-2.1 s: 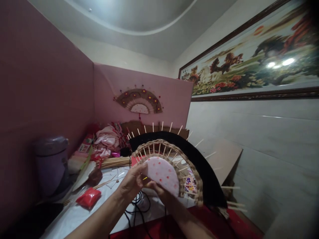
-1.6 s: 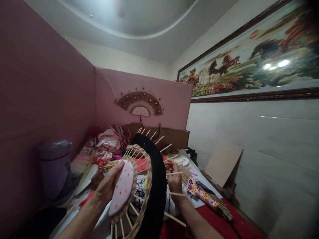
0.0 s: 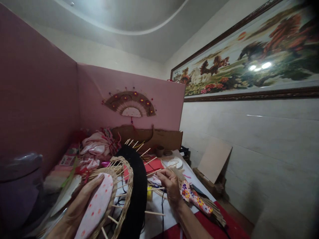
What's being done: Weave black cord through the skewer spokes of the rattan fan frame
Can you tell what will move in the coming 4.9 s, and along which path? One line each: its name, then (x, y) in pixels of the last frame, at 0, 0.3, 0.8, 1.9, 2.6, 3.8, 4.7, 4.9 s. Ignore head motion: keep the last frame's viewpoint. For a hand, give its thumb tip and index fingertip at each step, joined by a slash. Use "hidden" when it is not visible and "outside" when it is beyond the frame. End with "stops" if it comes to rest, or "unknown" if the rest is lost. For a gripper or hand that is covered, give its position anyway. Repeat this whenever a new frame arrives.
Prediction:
rattan fan frame with skewer spokes: (122, 196) (123, 195) (121, 195) (118, 194) (116, 189) (115, 186) (113, 180) (113, 179)
black cord: (163, 198) (163, 199) (166, 210) (162, 210) (147, 188) (144, 188) (144, 189) (142, 199)
left hand: (108, 178)/(113, 177) (106, 178)/(107, 172) (106, 177)/(104, 173) (99, 177)/(100, 174) (93, 176)/(91, 173) (92, 177)/(90, 174) unknown
right hand: (158, 172)/(156, 176) (162, 173)/(161, 178) (155, 185)/(153, 186) (152, 186)/(152, 193) (151, 191)/(149, 193) (147, 194)/(144, 197) (149, 196)/(145, 196) (145, 203)/(140, 205)

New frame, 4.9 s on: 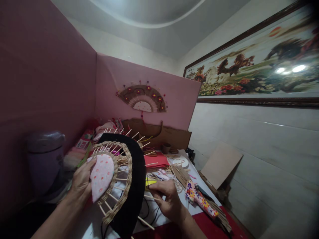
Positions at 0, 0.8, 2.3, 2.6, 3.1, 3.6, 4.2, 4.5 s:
rattan fan frame with skewer spokes: (122, 166) (117, 159) (106, 144) (104, 144) (104, 143) (108, 147) (103, 143) (102, 141)
black cord: (150, 189) (149, 186) (136, 202) stops
left hand: (99, 160)/(98, 157) (93, 158)/(90, 157) (101, 159)/(98, 155) stops
right hand: (152, 192)/(147, 194) (152, 193)/(148, 193) (157, 182)/(155, 180) (157, 180)/(155, 181) (152, 188)/(151, 192) (148, 192)/(146, 199) (153, 193)/(151, 194) (152, 195)/(151, 198)

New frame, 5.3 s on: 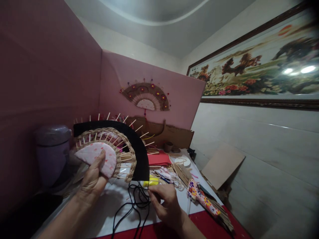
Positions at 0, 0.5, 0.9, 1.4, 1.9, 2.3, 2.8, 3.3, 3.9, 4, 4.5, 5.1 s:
rattan fan frame with skewer spokes: hidden hidden (108, 137) (108, 137) (115, 141) (120, 143) (125, 149) (125, 152) (125, 153) (125, 153) (122, 151) (120, 151)
black cord: (139, 196) (139, 196) (139, 194) (144, 194) (148, 198) (147, 203) (147, 202) (149, 199) (155, 209) (156, 209) (156, 205) (156, 202)
right hand: (151, 195)/(148, 195) (152, 193)/(149, 191) (154, 186)/(151, 188) (161, 183)/(157, 183) (158, 183)/(155, 185) (155, 187)/(151, 189) (160, 183)/(157, 182) (162, 176)/(161, 179) (157, 179)/(156, 182) (156, 179)/(156, 183) (159, 182)/(159, 184) (161, 182)/(162, 185)

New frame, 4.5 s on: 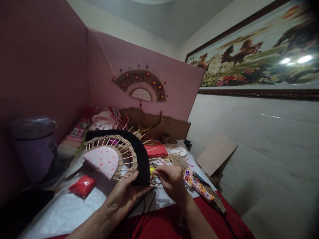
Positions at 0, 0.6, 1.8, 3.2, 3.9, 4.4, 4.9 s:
black cord: (152, 195) (152, 192) (155, 188) (160, 199) (162, 199) (161, 200) (160, 202)
right hand: (155, 173)/(155, 175) (157, 173)/(158, 176) (162, 164)/(159, 165) (152, 164)/(152, 167) (149, 169)/(150, 170) (149, 173)/(151, 174) (148, 172)/(147, 170)

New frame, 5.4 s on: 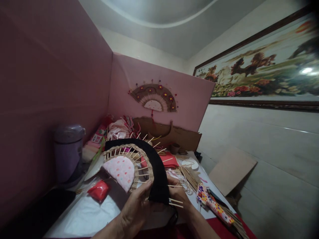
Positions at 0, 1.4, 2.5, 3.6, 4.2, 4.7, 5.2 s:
rattan fan frame with skewer spokes: (132, 153) (134, 153) (130, 156) (138, 148) (138, 152) (141, 163) (143, 169)
black cord: (174, 216) (176, 214) (174, 215) (174, 215) (174, 205) stops
left hand: (153, 180)/(161, 180) (156, 182)/(162, 179) (141, 175)/(145, 174) (131, 163)/(130, 157) (126, 158)/(127, 153) (130, 161)/(133, 159) (130, 163)/(133, 161)
right hand: (159, 185)/(157, 183) (166, 178)/(166, 174) (166, 174)/(164, 182) (174, 174)/(177, 184) (170, 186)/(168, 186) (173, 176)/(177, 182) (175, 174)/(177, 179)

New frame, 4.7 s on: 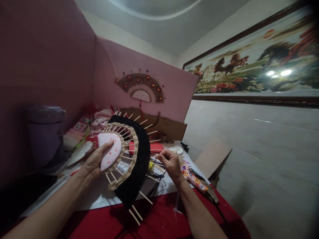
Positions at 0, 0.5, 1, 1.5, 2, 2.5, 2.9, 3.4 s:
rattan fan frame with skewer spokes: (128, 146) (130, 152) (131, 151) (129, 155) (127, 162) (127, 162) (127, 163) hidden
black cord: (157, 178) (157, 177) (157, 178) (157, 178) (161, 181) (161, 180) stops
left hand: (115, 144)/(119, 143) (116, 146)/(119, 145) (117, 147)/(120, 146) (117, 149)/(119, 150) (118, 151)/(119, 158) stops
right hand: (157, 154)/(160, 160) (159, 153)/(160, 157) (159, 153)/(157, 155) (162, 150)/(163, 154) (161, 152)/(165, 156) (160, 153)/(163, 156) (157, 154)/(159, 156) (165, 148)/(167, 153)

